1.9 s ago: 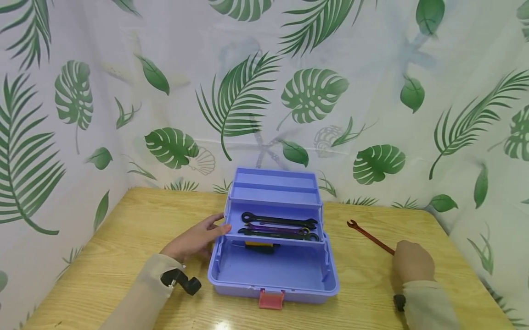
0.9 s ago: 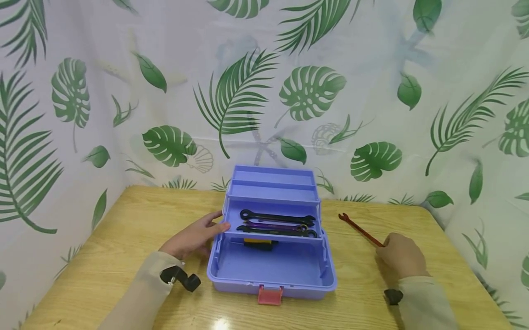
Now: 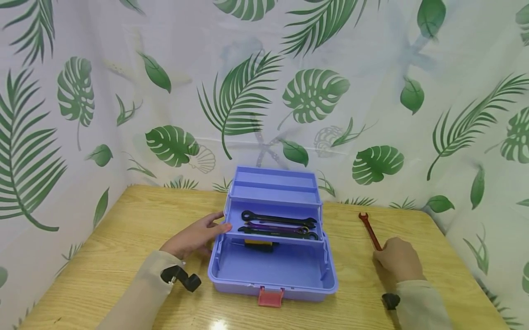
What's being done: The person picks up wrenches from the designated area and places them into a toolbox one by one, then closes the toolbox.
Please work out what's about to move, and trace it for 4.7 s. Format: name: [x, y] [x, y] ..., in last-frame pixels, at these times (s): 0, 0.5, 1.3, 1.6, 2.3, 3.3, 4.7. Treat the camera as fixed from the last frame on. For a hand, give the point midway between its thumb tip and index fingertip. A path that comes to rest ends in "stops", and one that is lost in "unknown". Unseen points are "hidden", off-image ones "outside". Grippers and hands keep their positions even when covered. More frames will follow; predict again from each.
red wrench: [373, 236] [365, 234] [358, 234] [356, 233] [354, 224] [339, 212] [282, 222]
right hand: [379, 251] [375, 244] [369, 241] [367, 242] [367, 232] [357, 219] [306, 220]

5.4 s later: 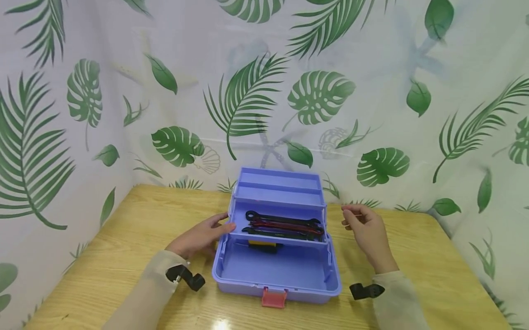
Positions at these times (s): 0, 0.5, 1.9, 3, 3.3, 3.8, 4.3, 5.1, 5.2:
purple toolbox with white lid: [278, 243] [278, 243] [278, 241] [280, 230] [283, 227] [287, 223] stops
left hand: [244, 214] [241, 209] [242, 204] [245, 193] [251, 201] [257, 213] [262, 217] [266, 219] [266, 219]
right hand: [343, 205] [328, 218] [328, 214] [338, 209] [334, 212] [333, 216] unknown

